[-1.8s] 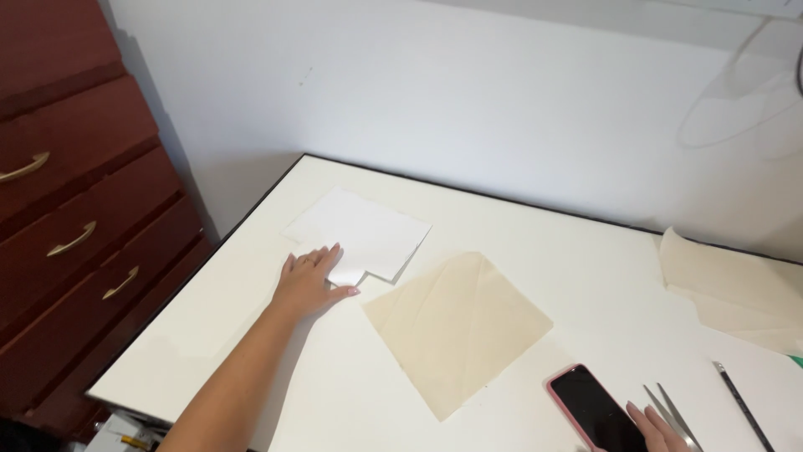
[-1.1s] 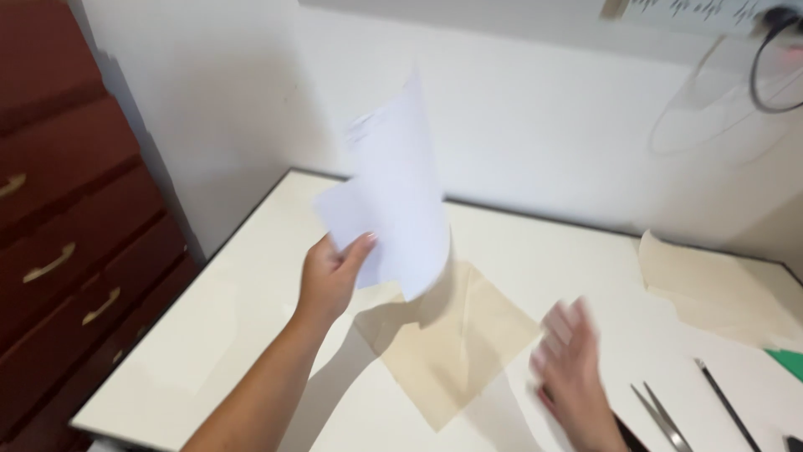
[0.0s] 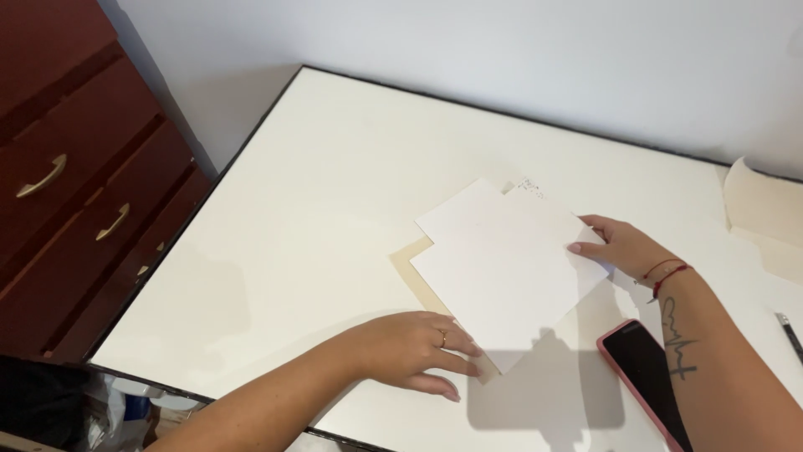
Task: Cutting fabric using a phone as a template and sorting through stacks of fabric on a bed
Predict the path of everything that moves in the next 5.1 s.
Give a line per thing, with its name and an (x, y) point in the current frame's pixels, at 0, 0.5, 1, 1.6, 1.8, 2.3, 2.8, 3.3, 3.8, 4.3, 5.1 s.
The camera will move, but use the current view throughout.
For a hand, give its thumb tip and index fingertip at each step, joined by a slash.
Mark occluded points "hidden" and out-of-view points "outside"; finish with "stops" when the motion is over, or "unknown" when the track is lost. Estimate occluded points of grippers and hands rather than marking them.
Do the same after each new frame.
white notched paper template: (504, 266) (510, 245) (493, 198) stops
square beige fabric piece: (420, 279) (464, 322) (434, 293) (420, 313) (415, 303) (416, 314) (414, 316) (421, 325) (442, 344) outside outside
left hand: (453, 397)/(472, 374) (460, 392)/(457, 383) (407, 374)/(435, 351) (412, 424)/(432, 384) outside/(431, 372) outside/(422, 422) outside/(421, 429) (386, 334)/(389, 304) (461, 344)/(467, 316) outside outside
right hand: (571, 246)/(571, 225) (580, 234)/(584, 223) (582, 237)/(596, 212) (497, 277)/(504, 285) (493, 273)/(502, 281) (428, 386)/(416, 379) (417, 398)/(412, 387) (427, 445)/(397, 401) (566, 442)/(548, 421) outside outside

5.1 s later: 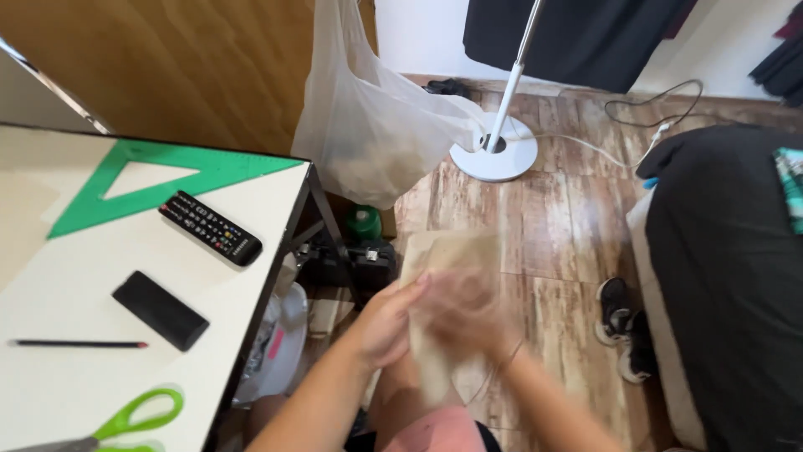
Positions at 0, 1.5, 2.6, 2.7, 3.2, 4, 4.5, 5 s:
square beige fabric piece: (449, 295) (373, 329) (316, 306) (312, 314) (308, 312) (274, 344) outside outside
left hand: (420, 269)/(438, 262) (310, 297)/(375, 284) (267, 315)/(316, 285) (256, 319)/(305, 287) (244, 321)/(284, 284) (116, 385)/(127, 367) outside outside
right hand: (460, 277)/(459, 247) (413, 324)/(406, 284) outside/(311, 439) (370, 435)/(342, 424) (412, 363)/(396, 297) (369, 276)/(351, 253) (193, 334)/(166, 314) (73, 438)/(75, 437)

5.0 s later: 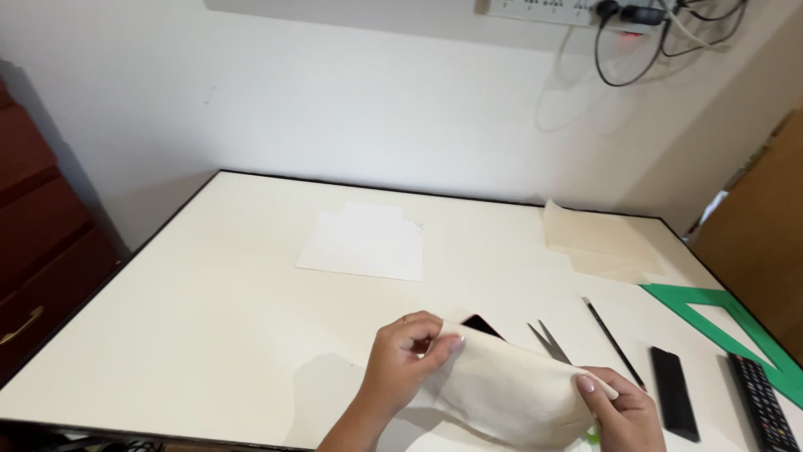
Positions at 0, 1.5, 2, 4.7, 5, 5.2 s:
square beige fabric piece: (514, 392) outside outside hidden hidden hidden
left hand: (458, 338)/(430, 360) (508, 444)/(499, 429) outside outside unknown
right hand: (585, 379)/(571, 374) outside unknown

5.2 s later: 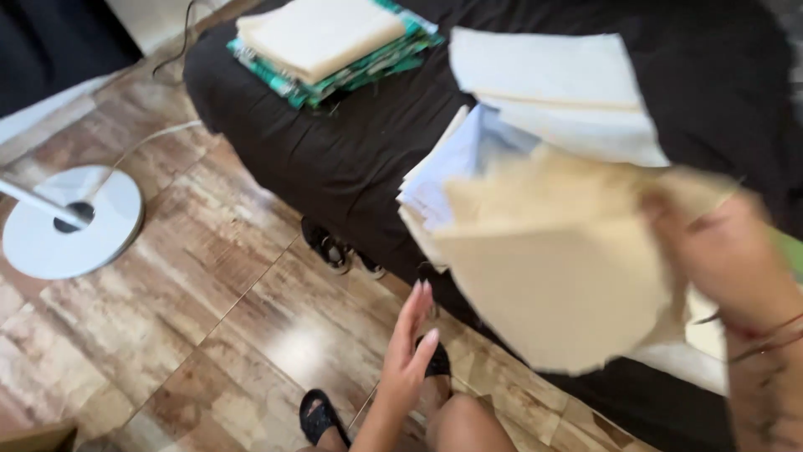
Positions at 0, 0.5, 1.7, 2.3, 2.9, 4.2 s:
stack of beige fabric pieces: (565, 257) (603, 364) (626, 237) (678, 403) hidden hidden
left hand: (435, 331)/(423, 289) (570, 370)/(583, 339) (636, 263)/(600, 221) outside unknown
right hand: (649, 200)/(631, 192) (687, 362)/(726, 296) outside outside/(437, 412) unknown

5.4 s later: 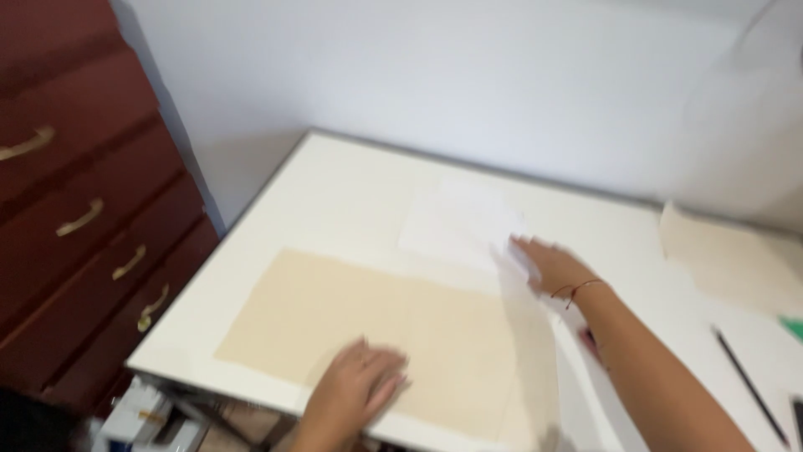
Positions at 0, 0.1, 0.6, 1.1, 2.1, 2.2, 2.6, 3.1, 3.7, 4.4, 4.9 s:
white notched paper template: (462, 229) (462, 229) (456, 225) (454, 220) (483, 228) (490, 224) (500, 219) (495, 223) (502, 228) (483, 265) (456, 350)
left hand: (401, 381)/(403, 362) (394, 375)/(397, 368) (379, 371)/(382, 376) (382, 376)/(383, 382) (382, 381)/(377, 396) (381, 378)/(372, 397) (375, 378)/(372, 394) (377, 382)/(374, 392) (379, 381)/(376, 388) (347, 344)/(350, 307) (379, 360)/(374, 335)
right hand: (529, 284)/(511, 238) (519, 281)/(500, 233) (520, 266)/(484, 228) (510, 279)/(499, 253) (518, 238)/(545, 228) (521, 240)/(548, 237) (529, 242)/(562, 235) (529, 249)/(553, 254) (526, 256)/(558, 248) (555, 297)/(560, 270) (533, 332)/(528, 317)

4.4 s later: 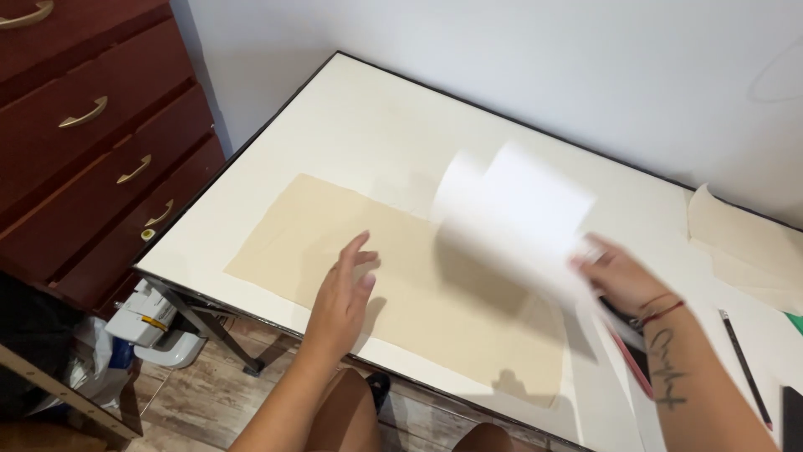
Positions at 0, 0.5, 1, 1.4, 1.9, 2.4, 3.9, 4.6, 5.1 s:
white notched paper template: (517, 216) (479, 297) (604, 207) (594, 205) (594, 205) (594, 205) hidden hidden hidden
long beige fabric piece: (395, 279) (395, 279) (395, 279) (427, 293) (497, 290) (467, 312) outside outside hidden
left hand: (372, 275)/(373, 240) (395, 297)/(391, 273) (273, 237)/(250, 221) (295, 222)/(267, 231) (353, 321)/(361, 300) (403, 388)/(410, 344) outside outside outside
right hand: (576, 261)/(584, 235) (546, 292)/(543, 278) (630, 234)/(647, 239) (555, 318)/(577, 327) (621, 243)/(635, 233) (405, 320)/(410, 301) outside outside unknown

